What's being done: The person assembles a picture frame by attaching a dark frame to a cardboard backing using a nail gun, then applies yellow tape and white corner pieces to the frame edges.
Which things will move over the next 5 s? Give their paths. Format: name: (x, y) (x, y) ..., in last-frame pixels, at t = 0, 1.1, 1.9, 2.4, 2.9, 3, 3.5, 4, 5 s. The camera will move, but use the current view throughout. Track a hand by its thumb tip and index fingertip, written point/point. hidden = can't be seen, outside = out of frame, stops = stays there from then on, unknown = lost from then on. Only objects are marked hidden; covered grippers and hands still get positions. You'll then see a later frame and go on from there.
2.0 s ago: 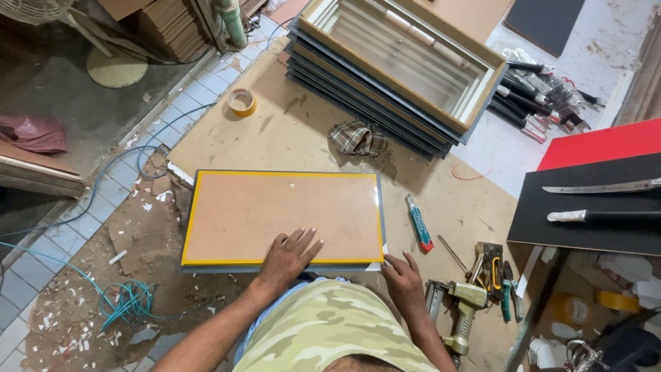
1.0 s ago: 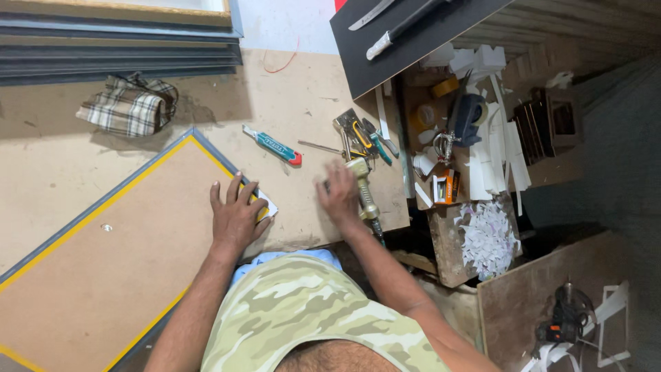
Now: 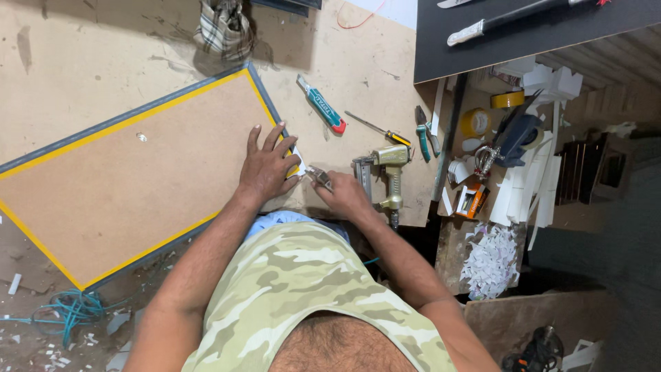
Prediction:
yellow-taped picture frame: (145, 178) (169, 190) (175, 274) (306, 212) (289, 216) (275, 238) (295, 282) (324, 265) (225, 274)
metal staple gun with yellow trim: (321, 179) (325, 164) (332, 165) stops
white corner piece: (301, 165) (303, 182) hidden hidden hidden hidden hidden hidden (201, 155)
white corner piece: hidden hidden hidden hidden hidden (470, 139) (362, 143) (359, 136) (339, 264)
left hand: (296, 179)/(293, 166) (154, 189)/(98, 185) outside (314, 235)/(307, 214) (274, 259)/(249, 262) (291, 240)/(273, 247) (370, 210)/(348, 177) (377, 193)/(371, 173) (274, 344)/(271, 297)
right hand: (314, 184)/(328, 182) (313, 178)/(332, 156) (276, 177)/(266, 154) (457, 162)/(472, 155) (474, 166)/(473, 165) (479, 142)/(480, 141) (378, 143)/(395, 119) (362, 137)/(383, 106) (347, 261)/(346, 252)

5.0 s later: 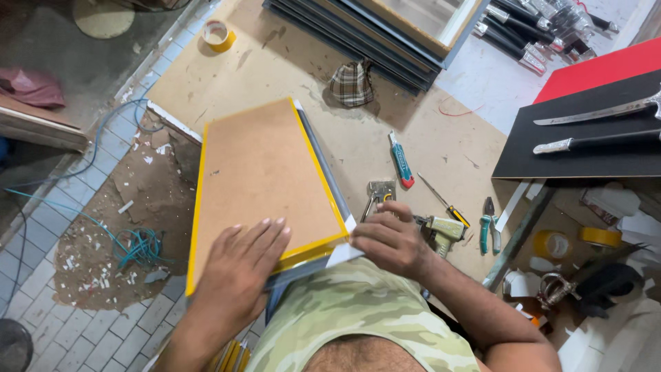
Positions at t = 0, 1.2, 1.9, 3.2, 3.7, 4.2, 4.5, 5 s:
yellow-taped picture frame: (263, 194) (265, 158) (270, 156) (264, 158) (312, 166) (306, 147) (300, 131) (312, 124)
metal staple gun with yellow trim: (381, 195) (373, 207) (358, 212) (380, 202) (415, 196) (440, 208) stops
white corner piece: (299, 105) hidden hidden (279, 75) hidden hidden hidden hidden
white corner piece: (346, 248) (342, 204) (342, 202) hidden hidden hidden hidden hidden
left hand: (260, 279)/(281, 233) (342, 214)/(339, 203) (339, 213)/(337, 201) (250, 193)/(225, 184) (290, 162)/(280, 163) unknown
right hand: (353, 251)/(357, 241) (378, 220)/(384, 209) (349, 219)/(368, 220) (329, 237)/(326, 208) (415, 217)/(429, 197) (530, 305)/(542, 309) (541, 290)/(544, 292) (527, 245)/(526, 246)

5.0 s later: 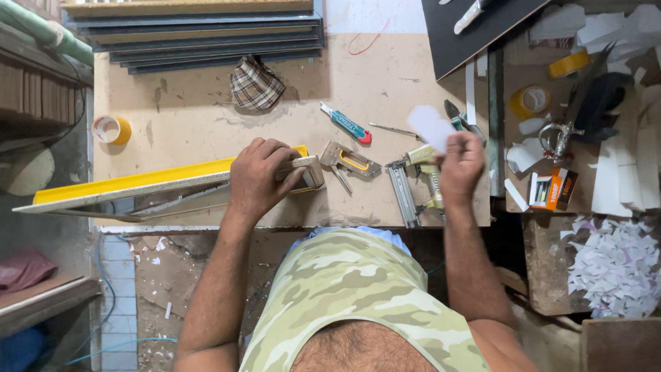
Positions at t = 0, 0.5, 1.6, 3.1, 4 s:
yellow-taped picture frame: (176, 188) (185, 183) (162, 232) (188, 225) (190, 224)
metal staple gun with yellow trim: (349, 162) (349, 162) (349, 162) (342, 195) (336, 202)
white corner piece: (432, 127) (310, 156) (311, 214) (307, 200) (310, 196)
left hand: (302, 172)/(292, 157) (300, 161)/(290, 141) (254, 235)/(244, 198) (306, 210)/(301, 198) (306, 209)/(303, 194)
right hand: (454, 141)/(455, 141) (323, 165)/(331, 158) (313, 222)/(323, 207) (336, 202)/(346, 196) (318, 211)/(335, 208)

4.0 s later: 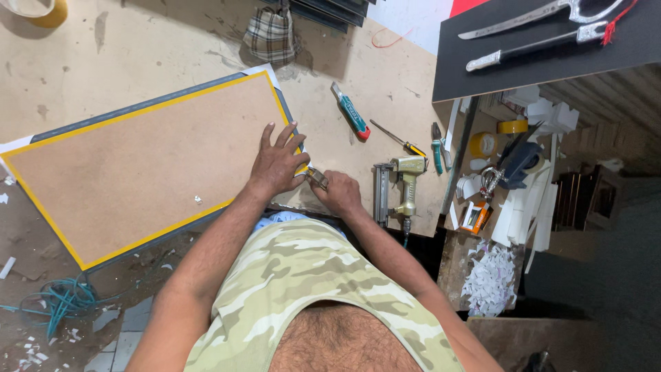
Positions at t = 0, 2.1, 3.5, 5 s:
yellow-taped picture frame: (153, 165) hidden (426, 199) (181, 166)
metal staple gun with yellow trim: (317, 179) (335, 169) stops
white corner piece: (13, 147) hidden (329, 346) (249, 266)
white corner piece: (264, 71) hidden hidden (38, 149)
white corner piece: (308, 167) hidden hidden (149, 55)
white corner piece: hidden hidden (438, 128) (302, 183)
right hand: (310, 184)/(324, 185) (449, 199)/(457, 194) (425, 137)/(446, 112) (312, 194)/(308, 190)

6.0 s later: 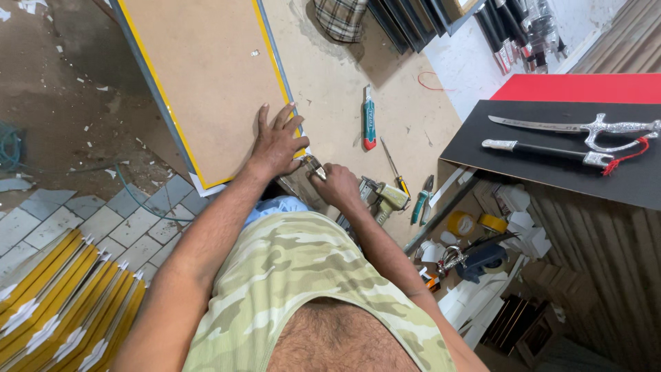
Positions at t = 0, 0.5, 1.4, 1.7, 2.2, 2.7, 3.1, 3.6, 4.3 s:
yellow-taped picture frame: (212, 83) (224, 79) (252, 88) (156, 148) outside outside outside outside hidden
metal staple gun with yellow trim: (315, 167) (317, 166) hidden hidden hidden hidden hidden hidden (307, 181)
white corner piece: (205, 189) (210, 183) (238, 179) (160, 226) outside outside outside outside hidden
white corner piece: (305, 151) (308, 148) (335, 183) (288, 220) outside (35, 307) (28, 313) (24, 303) hidden
left hand: (299, 161)/(301, 148) (302, 161)/(305, 147) (221, 155)/(219, 136) (79, 230)/(109, 208) outside outside outside outside outside
right hand: (308, 175)/(323, 177) (307, 171)/(321, 175) (331, 124)/(328, 123) (268, 129)/(256, 129) outside (134, 204)/(127, 191) (162, 213)/(165, 189) (129, 214)/(134, 192) (201, 205)/(205, 190)

